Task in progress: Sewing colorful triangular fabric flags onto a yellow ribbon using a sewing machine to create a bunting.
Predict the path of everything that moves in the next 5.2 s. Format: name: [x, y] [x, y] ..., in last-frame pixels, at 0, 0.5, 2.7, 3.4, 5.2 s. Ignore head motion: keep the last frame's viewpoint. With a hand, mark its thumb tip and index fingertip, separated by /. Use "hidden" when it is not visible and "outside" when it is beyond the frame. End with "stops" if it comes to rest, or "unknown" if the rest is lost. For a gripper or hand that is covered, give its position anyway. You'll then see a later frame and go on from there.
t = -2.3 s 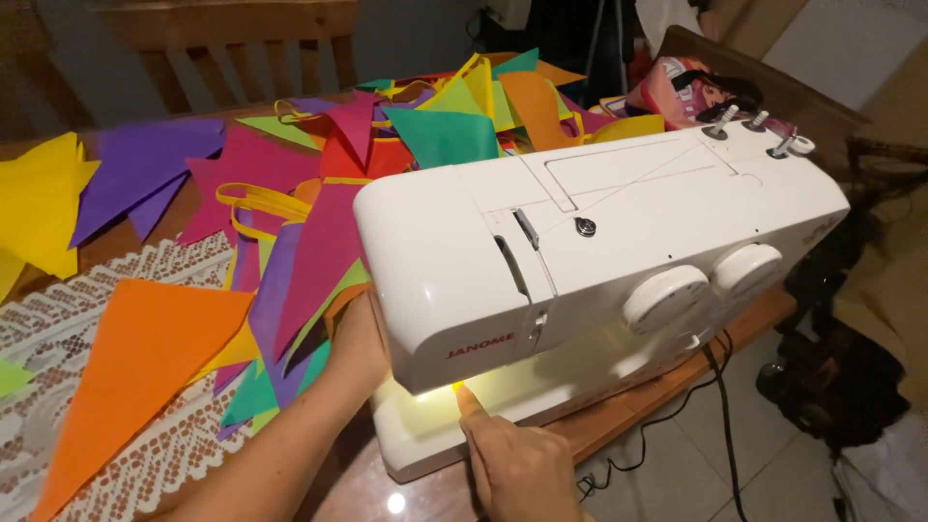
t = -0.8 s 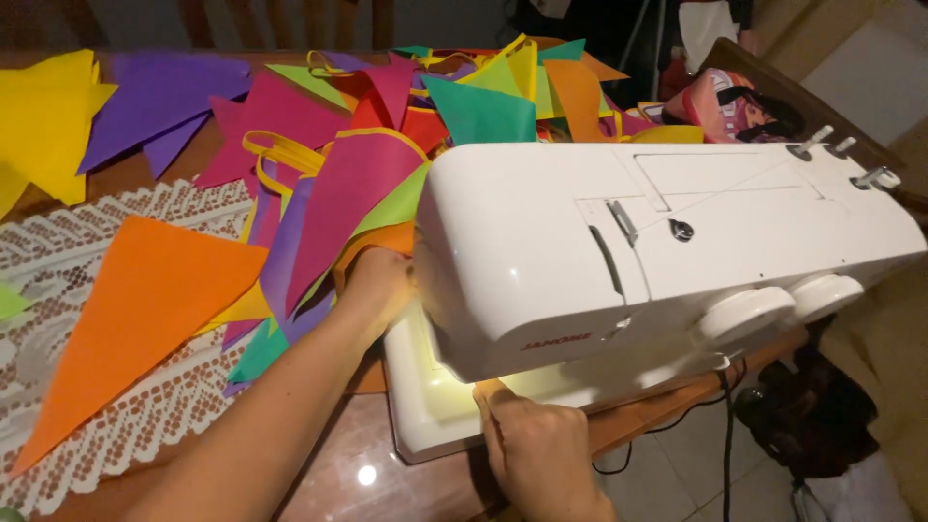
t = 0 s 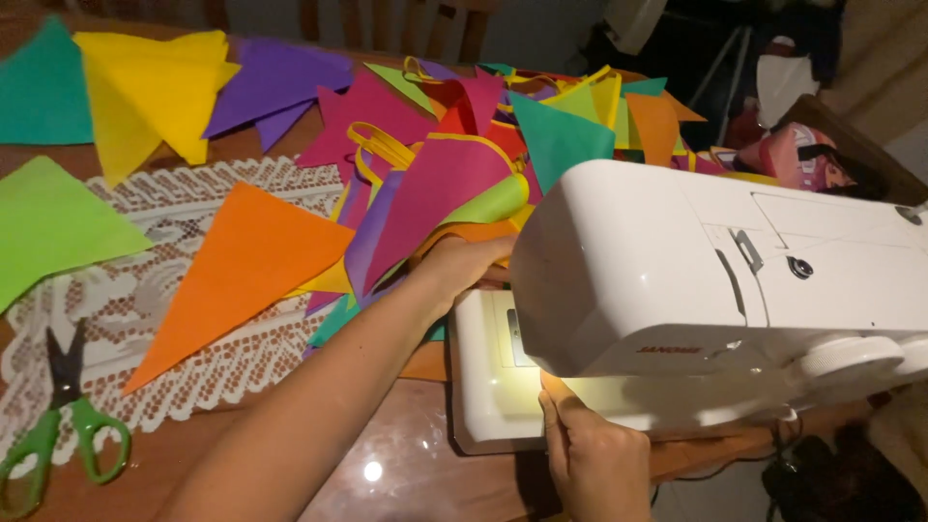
teal triangular flag: [41, 96] [41, 96] [281, 357] [344, 402] [339, 394]
teal triangular flag: hidden hidden hidden [378, 418] [29, 110]
yellow ribbon: [545, 376] [562, 380] [554, 433] stops
left hand: [522, 239]/[519, 251] [332, 232]/[321, 229] [295, 385]/[249, 404] [382, 489]/[368, 450] [254, 255]/[267, 222]
right hand: [546, 400]/[555, 404] [543, 402]/[560, 428] [339, 464]/[351, 362] [367, 499]/[365, 419] [391, 441]/[384, 399]

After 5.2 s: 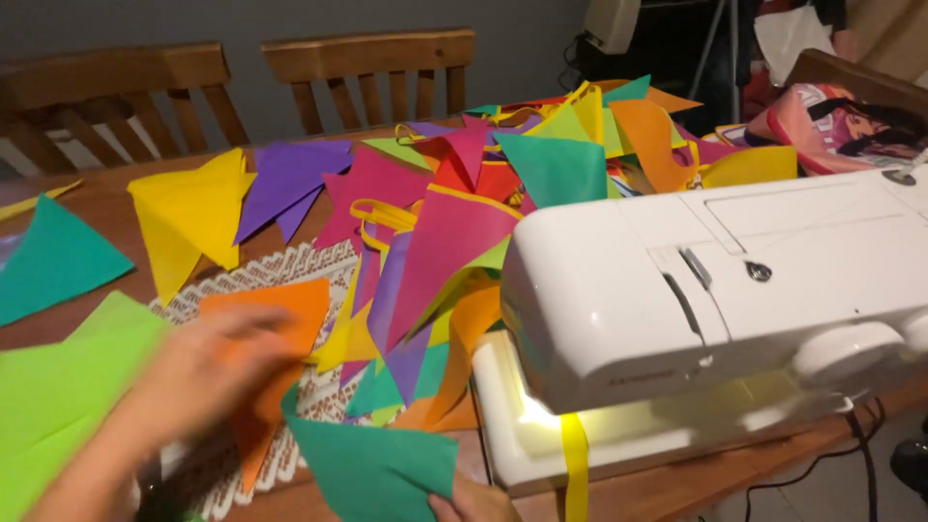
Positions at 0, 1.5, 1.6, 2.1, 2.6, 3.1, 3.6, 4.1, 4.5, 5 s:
teal triangular flag: [374, 467] outside outside [511, 505] [540, 516] [556, 499] [558, 504] [559, 502] [545, 499] [559, 510]
yellow ribbon: [576, 461] [576, 461] [576, 461] [588, 429] [590, 437] [592, 441] [588, 431] [585, 429] [571, 430] [596, 454]
left hand: [276, 353]/[286, 318] [448, 433]/[452, 441] [486, 428]/[485, 437] [552, 438]/[551, 423] [564, 433]/[550, 423] [583, 494]/[565, 424] outside/[563, 432] outside/[559, 427] [578, 511]/[548, 423] [556, 491]/[559, 444]
right hand: [435, 504]/[423, 461] [591, 490]/[593, 493] [573, 458]/[593, 448] [576, 437]/[607, 453] [580, 455]/[581, 427] [586, 471]/[586, 429] [589, 478]/[582, 433] [593, 483]/[581, 441] [580, 475]/[576, 465] [591, 480]/[586, 425]

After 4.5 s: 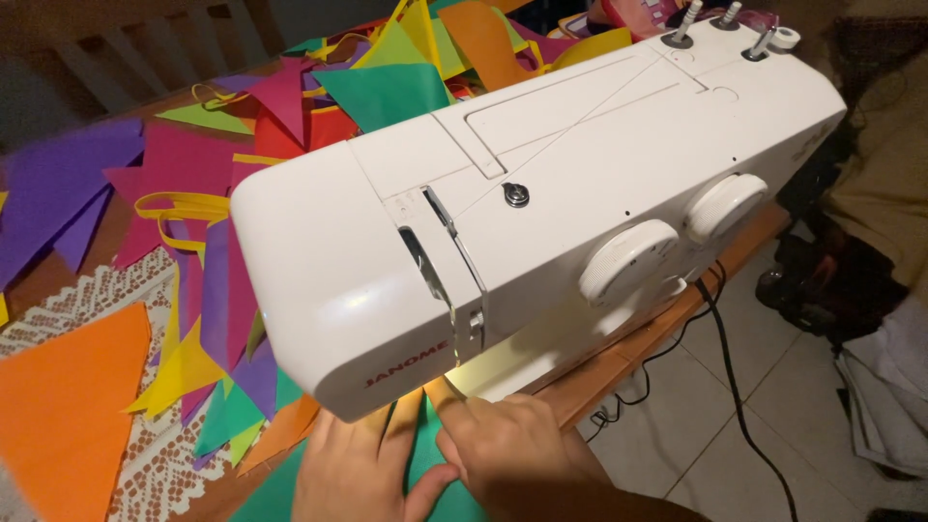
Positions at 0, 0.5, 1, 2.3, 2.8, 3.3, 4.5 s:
teal triangular flag: [423, 464] [436, 472] [438, 487] [437, 463] [312, 449] [303, 435] [289, 430]
yellow ribbon: [431, 389] [462, 404] [441, 383] [466, 410] [436, 383] stops
left hand: [458, 464]/[414, 385] [422, 459]/[422, 407] [425, 447]/[430, 401] [408, 440]/[418, 399] [429, 436]/[432, 409] [430, 426]/[432, 403] [455, 475]/[438, 402]
right hand: [460, 425]/[453, 417] [469, 428]/[458, 372] [453, 488]/[449, 390] [470, 429]/[457, 380] [471, 468]/[453, 393] [466, 464]/[446, 386] [495, 455]/[455, 376]

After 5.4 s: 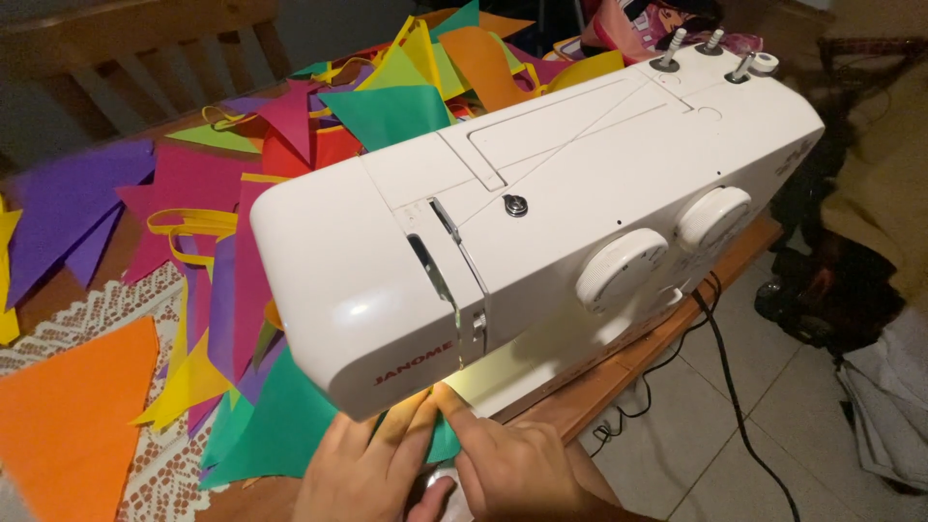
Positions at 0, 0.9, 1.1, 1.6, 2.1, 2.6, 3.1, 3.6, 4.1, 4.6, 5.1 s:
teal triangular flag: [283, 428] [283, 409] [280, 409] [276, 402] [270, 386] [262, 368] [268, 358] [264, 347] [259, 333] stops
yellow ribbon: [435, 389] [465, 426] [449, 410] [441, 391] [431, 386] [434, 383] [429, 390] [428, 383] [428, 380] [440, 403] [443, 409]
left hand: [454, 471]/[431, 400] [457, 477]/[439, 404] [458, 488]/[439, 409] [462, 486]/[438, 411] [454, 469]/[429, 398] [443, 463]/[418, 391] [449, 467]/[424, 389] [446, 463]/[420, 385] [437, 461]/[410, 378] [443, 474]/[433, 382] [445, 477]/[432, 384]
right hand: [474, 446]/[447, 386] [482, 443]/[463, 386] [479, 445]/[460, 394] [488, 446]/[453, 398] [463, 443]/[445, 397] [449, 432]/[456, 415] [466, 437]/[443, 388] [463, 440]/[449, 397] [452, 429]/[461, 420] [458, 451]/[450, 413] [465, 461]/[450, 425]

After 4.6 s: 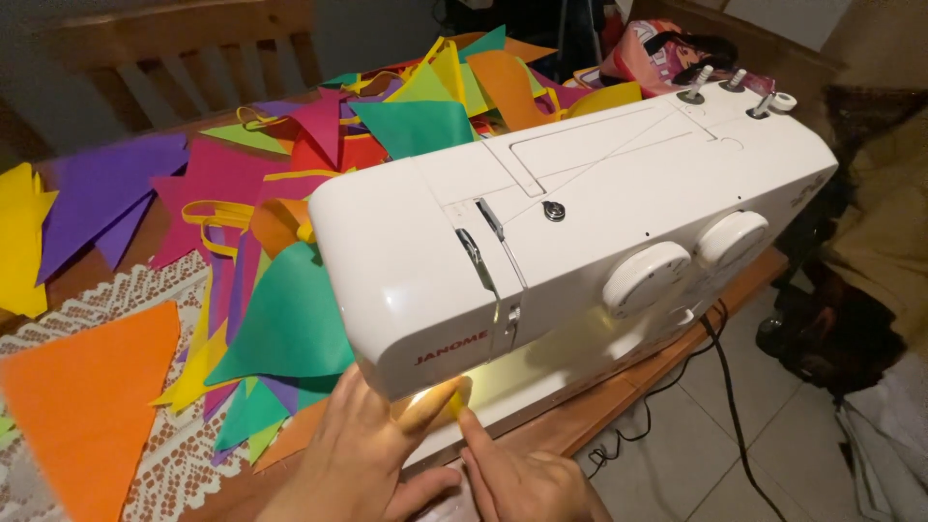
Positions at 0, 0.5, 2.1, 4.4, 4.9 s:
yellow triangular flag: [22, 239] [22, 239] [22, 239] outside outside
yellow ribbon: [457, 405] [460, 410] [446, 386] hidden hidden
multicolored string of bunting flags: [287, 200] [287, 200] [288, 243] [369, 131] [369, 131]
left hand: [457, 473]/[452, 383] [458, 476]/[452, 385] [409, 421]/[387, 345] outside outside
right hand: [471, 452]/[467, 414] [478, 463]/[467, 426] [461, 428]/[465, 421] unknown

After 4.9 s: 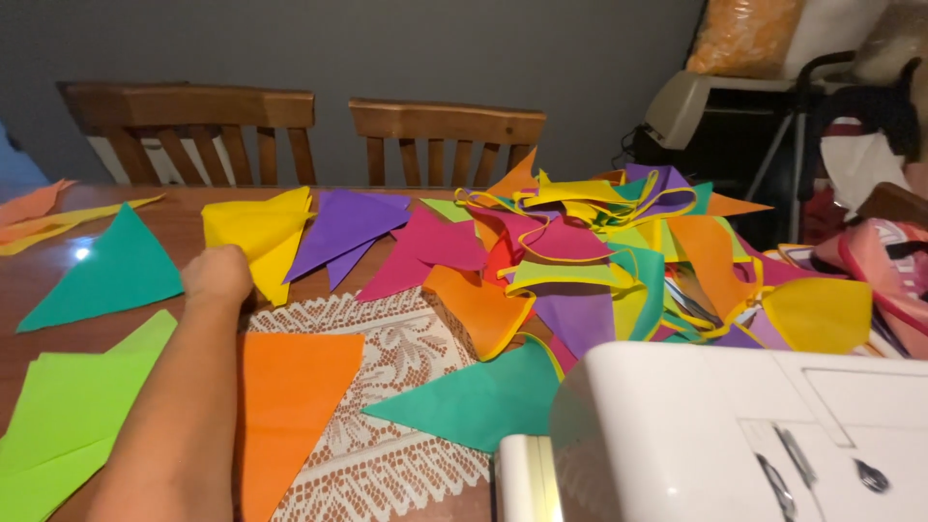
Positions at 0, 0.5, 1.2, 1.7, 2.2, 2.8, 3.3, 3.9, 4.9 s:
yellow triangular flag: [254, 239] [356, 478] outside outside outside outside outside outside outside
white Janome sewing machine: [754, 442] [754, 442] [754, 442] [738, 448] [754, 452] [809, 488] stops
left hand: [231, 277]/[234, 270] [274, 519]/[291, 500] outside/[367, 514] [488, 490]/[509, 452] [502, 513]/[526, 493] outside outside outside outside

